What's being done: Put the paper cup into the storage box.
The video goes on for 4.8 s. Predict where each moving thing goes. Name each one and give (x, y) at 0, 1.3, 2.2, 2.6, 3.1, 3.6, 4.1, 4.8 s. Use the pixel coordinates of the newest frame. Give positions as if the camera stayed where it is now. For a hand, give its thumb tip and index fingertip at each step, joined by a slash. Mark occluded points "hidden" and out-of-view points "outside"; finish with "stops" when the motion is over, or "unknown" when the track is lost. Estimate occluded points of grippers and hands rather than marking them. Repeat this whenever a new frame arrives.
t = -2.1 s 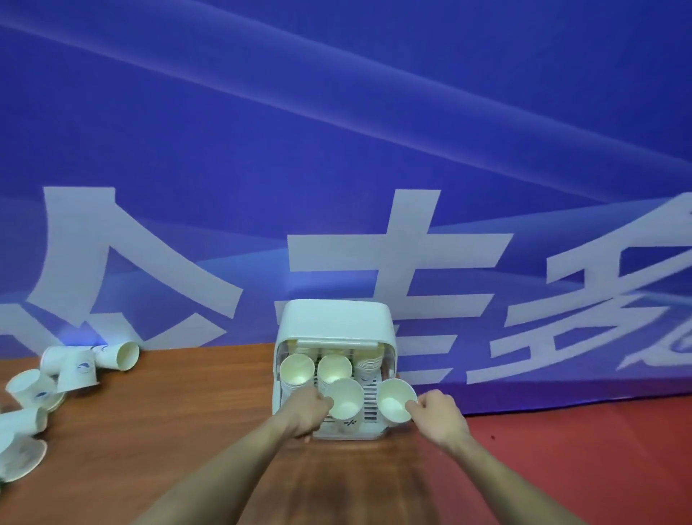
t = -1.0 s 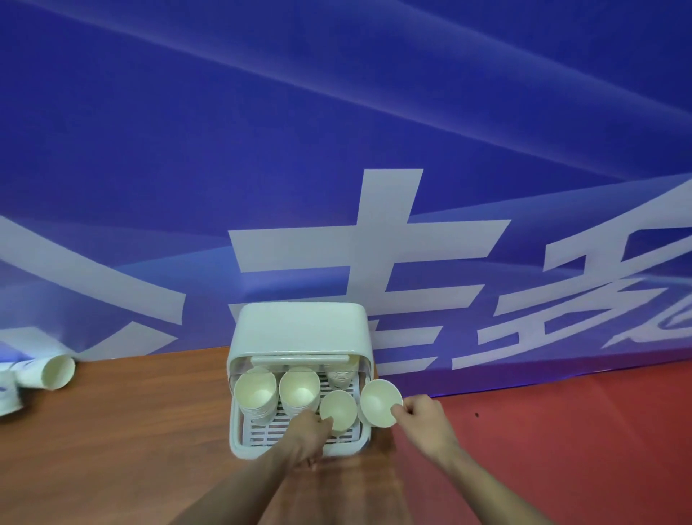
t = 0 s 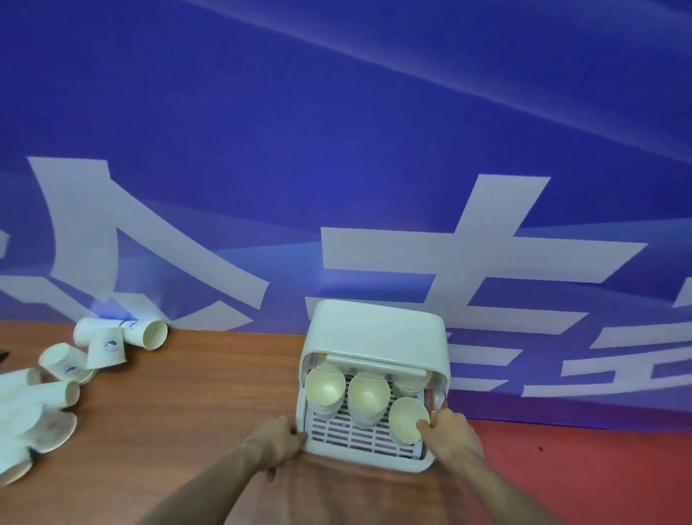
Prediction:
white paper cup: (409, 420) hidden hidden hidden hidden hidden hidden (412, 452)
white paper cup with blue logo: (12, 461) (12, 461) (5, 457) (7, 445) outside (35, 438) (189, 419) (410, 417)
white paper cup with blue logo: (45, 428) (45, 428) (40, 435) (80, 420) (82, 432) (125, 409) (245, 402) (488, 436)
left hand: (301, 434)/(295, 449) outside outside outside outside (5, 438)/outside (167, 408)/(151, 430) (387, 414)/(376, 429)
right hand: (424, 421)/(436, 436) (56, 397)/(79, 400) (21, 430)/(24, 412) (78, 429)/(84, 402) (46, 419)/(76, 415) (126, 393)/(145, 389) (261, 391)/(275, 402) (514, 440)/(535, 467)

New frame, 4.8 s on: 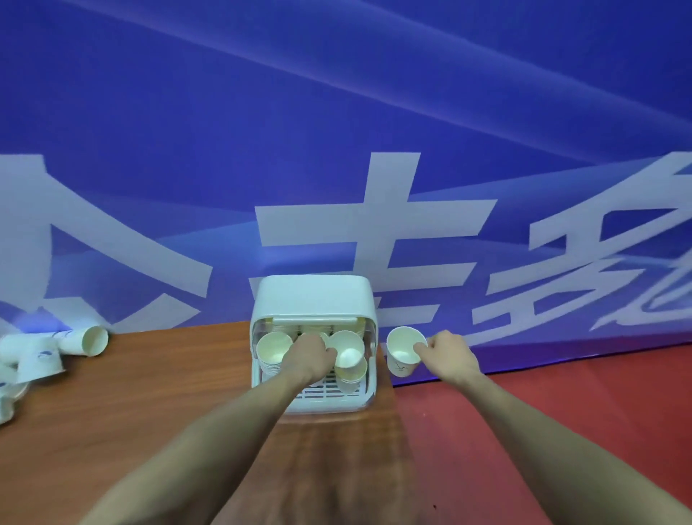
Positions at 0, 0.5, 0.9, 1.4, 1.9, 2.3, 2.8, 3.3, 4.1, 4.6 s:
white paper cup with blue logo: (346, 351) (358, 360) (353, 365) (349, 375) hidden hidden hidden hidden hidden hidden
white paper cup with blue logo: (404, 351) (398, 347) (387, 345) (354, 354) (348, 363) (346, 380) stops
left hand: (328, 353)/(319, 363) (342, 350)/(336, 355) (339, 350)/(330, 353) (305, 384)/(293, 390) (284, 391)/(274, 400) (228, 372)/(211, 384) outside outside outside outside
right hand: (423, 350)/(436, 362) (415, 348)/(429, 358) (404, 348)/(421, 353) (373, 357)/(383, 364) (364, 353)/(375, 362) (292, 366)/(307, 376) (72, 368)/(88, 374) outside outside outside/(7, 405)

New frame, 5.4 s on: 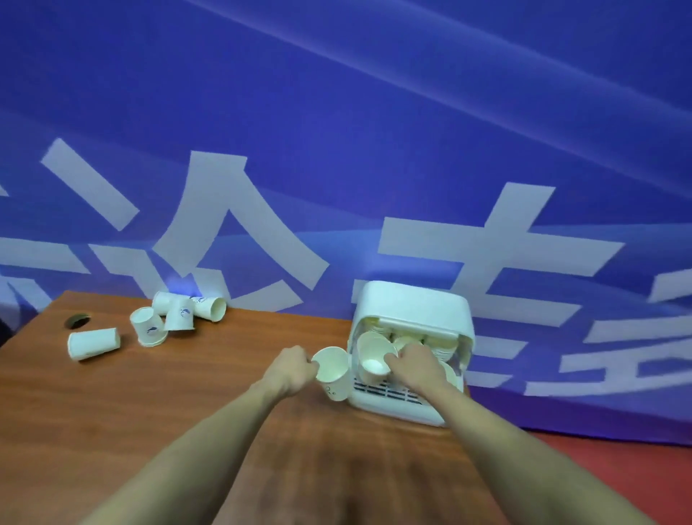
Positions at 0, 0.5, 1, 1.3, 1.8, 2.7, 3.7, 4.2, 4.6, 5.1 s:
white HELLO paper cup: (333, 372) (441, 361) (447, 378) (447, 378) (446, 385) hidden hidden hidden hidden hidden
white paper cup with blue logo: (374, 357) (487, 373) (499, 386) (491, 372) (454, 367) (445, 388) stops
left hand: (309, 368)/(306, 381) (418, 358)/(415, 370) (431, 367)/(422, 381) (435, 368)/(423, 383) (411, 374)/(399, 384) (358, 359)/(346, 368) (41, 369)/(36, 393) (54, 362)/(59, 375) (78, 363)/(77, 366) (79, 354)/(83, 353)
right hand: (390, 358)/(402, 372) (506, 377)/(520, 392) (517, 391)/(528, 408) (510, 379)/(527, 394) (472, 371)/(481, 385) (424, 359)/(438, 374) (121, 325)/(140, 328) (124, 324)/(119, 322) (138, 331)/(142, 330) (144, 332)/(141, 328)

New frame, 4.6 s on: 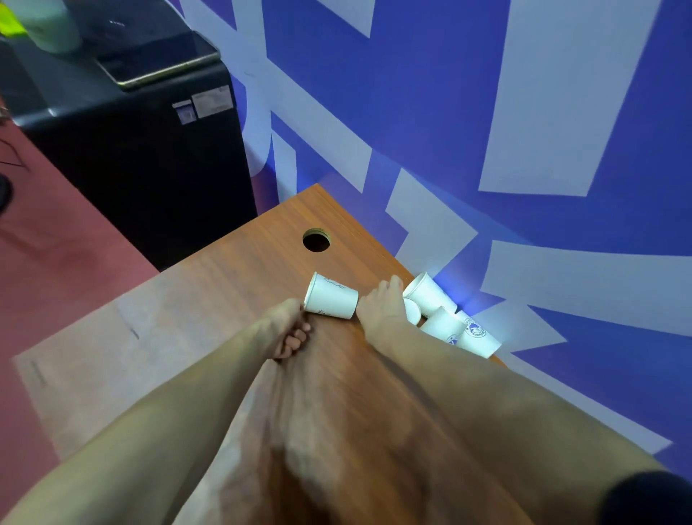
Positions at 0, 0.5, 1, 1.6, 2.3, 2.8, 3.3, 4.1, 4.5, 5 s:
white paper cup with blue print: (331, 297) (339, 303) (367, 362) outside outside outside outside outside hidden hidden
white paper cup with blue logo: (405, 312) (407, 328) (436, 396) outside outside hidden outside outside outside hidden
left hand: (304, 317)/(305, 328) (312, 314)/(318, 320) (331, 367)/(337, 379) outside outside outside outside outside outside outside
right hand: (379, 318)/(379, 313) (388, 332)/(383, 317) (430, 383)/(450, 398) outside outside unknown

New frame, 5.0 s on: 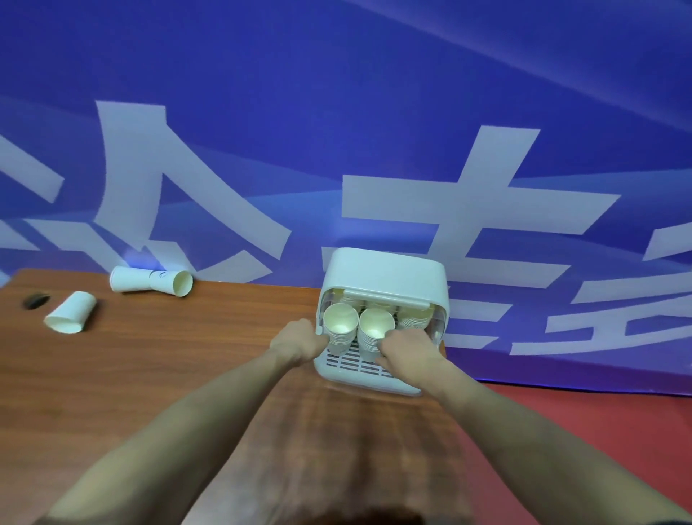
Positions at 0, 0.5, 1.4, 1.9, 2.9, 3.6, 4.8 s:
white paper cup with blue logo: (71, 312) (71, 312) (71, 312) (68, 299) (131, 323) (299, 336) (420, 347)
white paper cup with blue logo: (172, 283) (172, 283) (172, 283) (166, 279) (205, 314) (360, 342) (509, 402)
left hand: (324, 337)/(311, 349) (160, 336)/(153, 358) (64, 317)/(60, 332) (65, 310)/(68, 320) (134, 318)/(135, 318) (311, 341)/(301, 343) (424, 356)/(410, 352)
right hand: (374, 352)/(388, 348) (203, 331)/(224, 324) (147, 289)/(164, 287) (160, 285)/(167, 289) (203, 315)/(210, 316) (364, 344)/(371, 349) (515, 412)/(523, 421)

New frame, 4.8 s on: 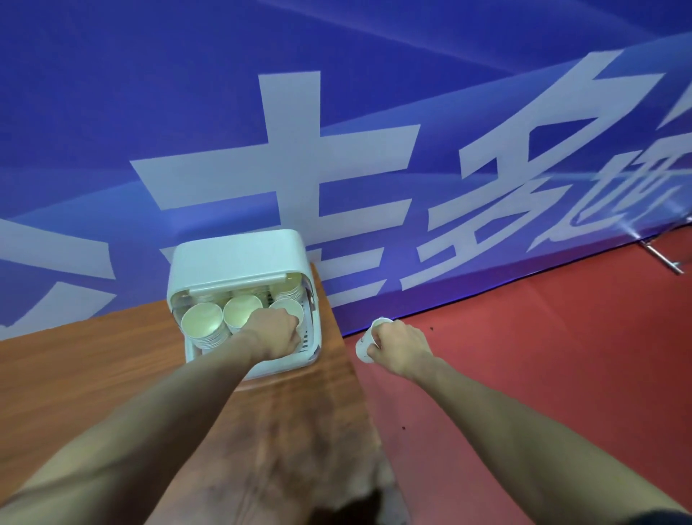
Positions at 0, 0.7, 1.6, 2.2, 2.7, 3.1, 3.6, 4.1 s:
white paper cup with blue logo: (287, 319) (275, 331) hidden hidden hidden hidden hidden hidden
white paper cup with blue logo: (372, 340) (270, 306) (239, 332) stops
left hand: (296, 326)/(285, 327) (215, 322)/(205, 317) (101, 366)/(90, 372) outside outside outside outside outside
right hand: (381, 346)/(384, 352) (289, 307)/(296, 315) (199, 327)/(209, 320) outside outside outside outside outside

